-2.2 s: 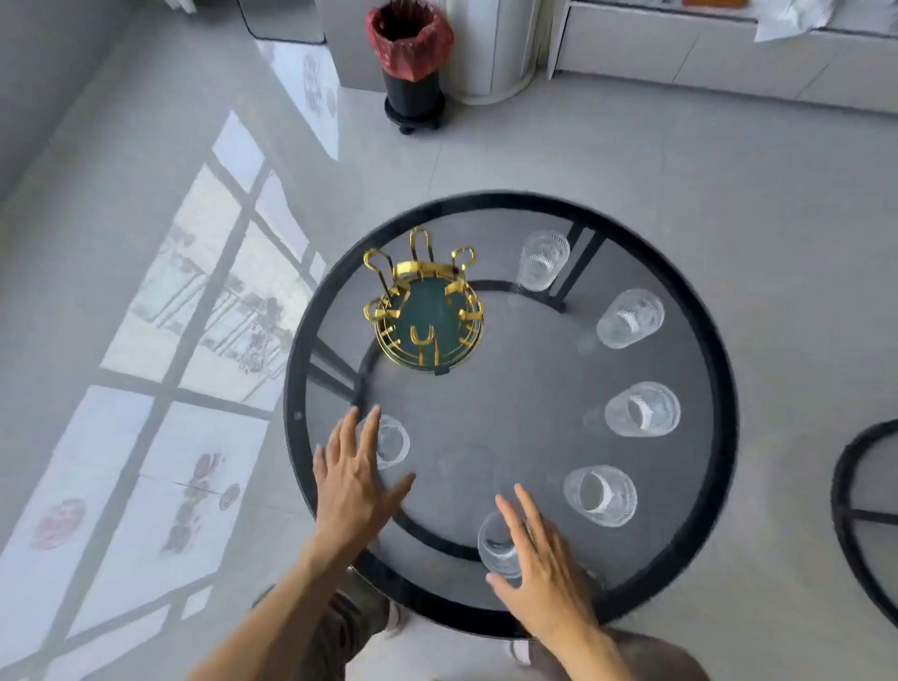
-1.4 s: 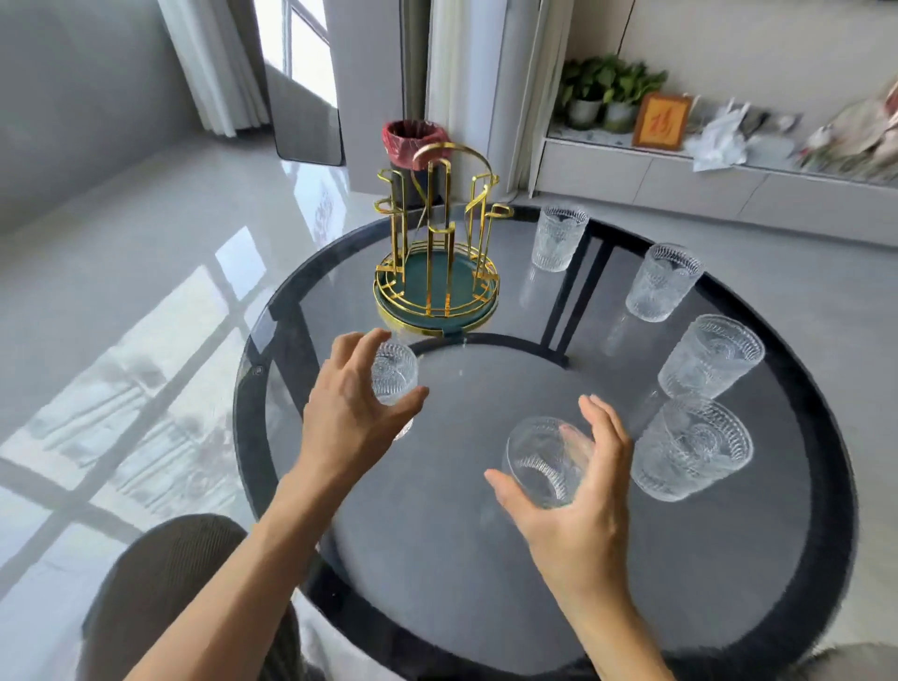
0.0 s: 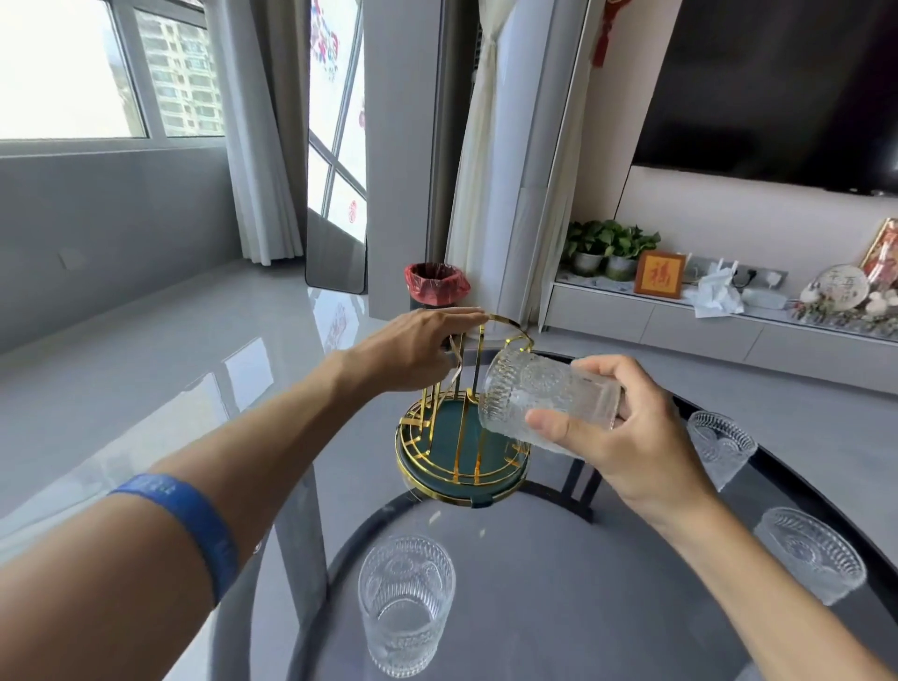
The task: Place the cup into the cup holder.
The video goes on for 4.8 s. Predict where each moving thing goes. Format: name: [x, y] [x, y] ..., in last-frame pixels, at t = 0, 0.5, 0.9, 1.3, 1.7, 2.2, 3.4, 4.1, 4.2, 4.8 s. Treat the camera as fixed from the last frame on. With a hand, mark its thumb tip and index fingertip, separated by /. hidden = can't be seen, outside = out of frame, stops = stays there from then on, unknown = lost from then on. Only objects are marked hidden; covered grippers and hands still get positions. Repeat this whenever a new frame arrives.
clear ribbed glass cup: [549, 403] [480, 409] [474, 438] [482, 426] stops
clear ribbed glass cup: [406, 605] [406, 605] [406, 605] [406, 605] [419, 596] [546, 547] [543, 408] stops
left hand: [445, 352]/[486, 312] [427, 348]/[491, 308] [427, 350]/[489, 308] [463, 392]/[451, 349] [454, 648]/[436, 517] [594, 651]/[545, 481] [491, 347]/[508, 303] [692, 571]/[678, 468] outside/[739, 543] outside/[811, 628]
right hand: [526, 422]/[571, 370] [455, 415]/[487, 375] [453, 432]/[476, 406] [493, 446]/[503, 420] [499, 589]/[495, 588] [589, 527]/[540, 535] [526, 405]/[535, 361] [696, 542]/[703, 475] [762, 583]/[765, 519] outside/[868, 656]

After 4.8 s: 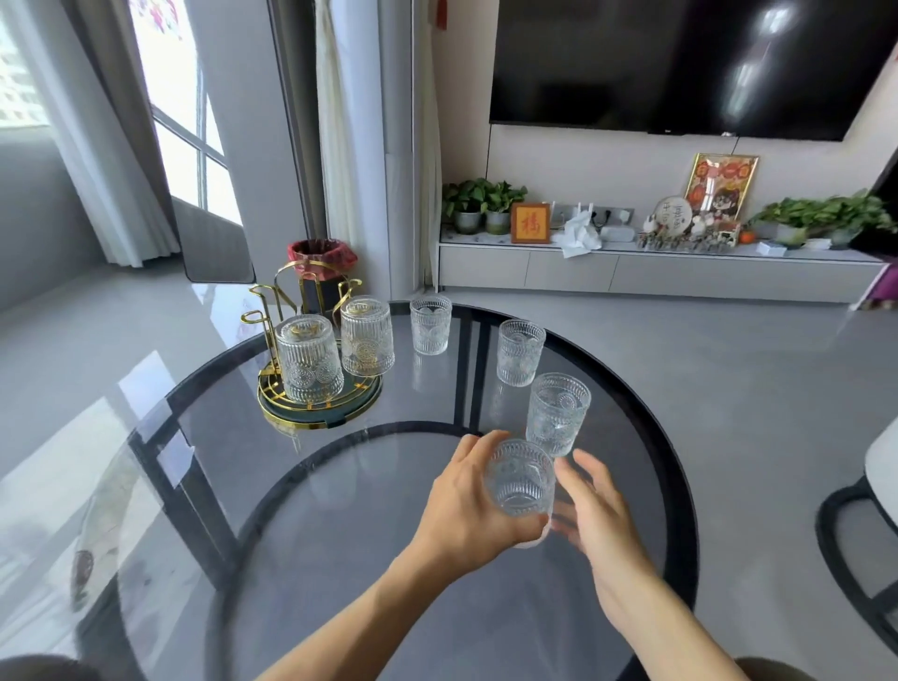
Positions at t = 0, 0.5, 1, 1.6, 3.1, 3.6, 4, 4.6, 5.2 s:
clear ribbed glass cup: [521, 487] [416, 356] [373, 249] [355, 297] stops
clear ribbed glass cup: [557, 413] [557, 413] [557, 413] [557, 413] [524, 408] [446, 357] [287, 252] [286, 247] [305, 279]
left hand: [549, 521]/[519, 433] [381, 351]/[378, 306] [310, 280]/[309, 252] [298, 274]/[310, 254] [540, 429]/[509, 370] [462, 376]/[421, 326] [312, 283]/[289, 229] [302, 263]/[278, 222] [311, 294]/[305, 246]
right hand: [558, 459]/[562, 445] [444, 333]/[429, 344] [361, 248]/[371, 217] [363, 300]/[344, 281] [548, 478]/[533, 416] [479, 354]/[460, 360] [318, 226]/[314, 225] [305, 272]/[300, 254] [309, 271]/[300, 255]

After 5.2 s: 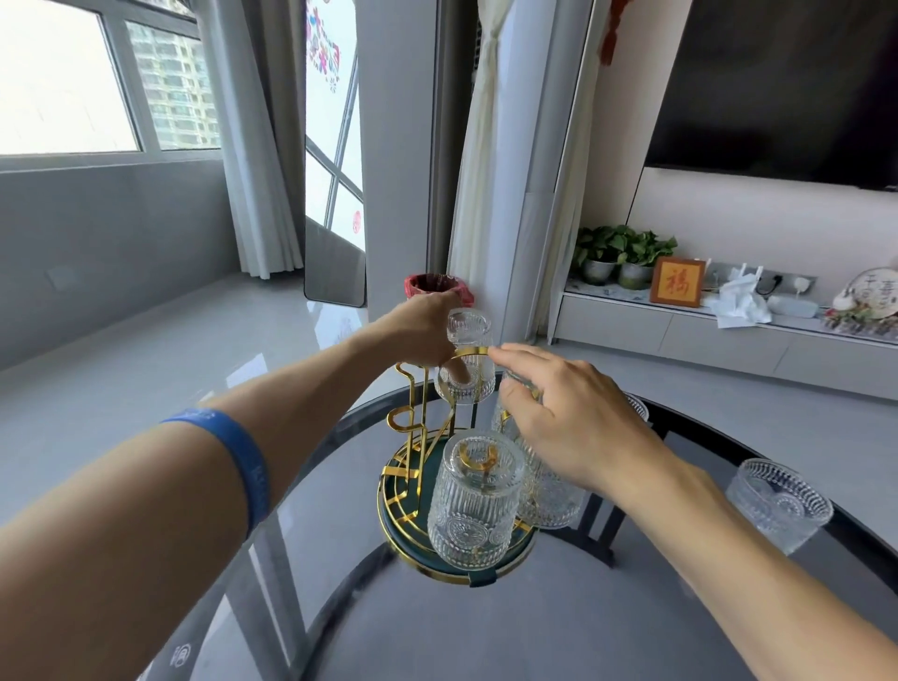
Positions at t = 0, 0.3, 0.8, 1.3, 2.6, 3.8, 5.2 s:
clear ribbed glass cup: [466, 357] [467, 375] stops
clear ribbed glass cup: [776, 507] [776, 507] [776, 507] [776, 507] [651, 493] [403, 381] [410, 392]
left hand: [473, 381]/[467, 309] [468, 399]/[459, 345] [479, 349]/[472, 279] [850, 585]/[841, 460] [673, 601]/[611, 408] [425, 419]/[399, 355] [702, 554]/[644, 459]
right hand: [506, 373]/[488, 340] [512, 371]/[488, 340] [558, 445]/[560, 376] outside/[853, 611] [762, 536]/[717, 429] [495, 350]/[482, 359] [735, 667]/[769, 581]

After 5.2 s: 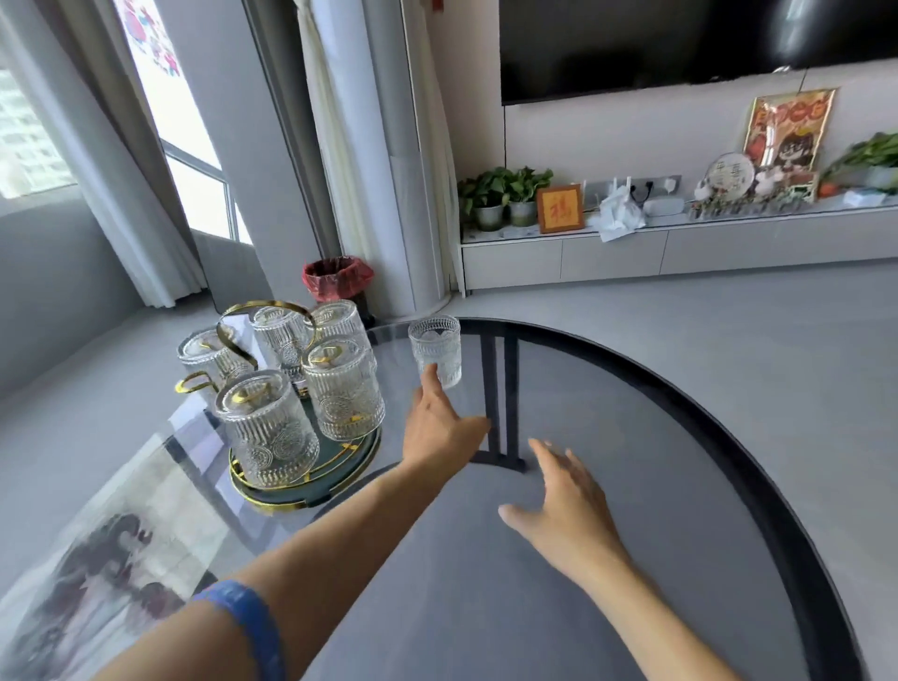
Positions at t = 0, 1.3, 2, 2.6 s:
clear ribbed glass cup: [436, 351] [443, 509] [50, 452] [156, 393]
left hand: [479, 422]/[437, 362] [477, 540]/[429, 486] [83, 430]/[29, 420] [197, 397]/[154, 340]
right hand: [502, 495]/[534, 427] [491, 584]/[511, 492] [323, 398]/[338, 325] [249, 340]/[234, 305]

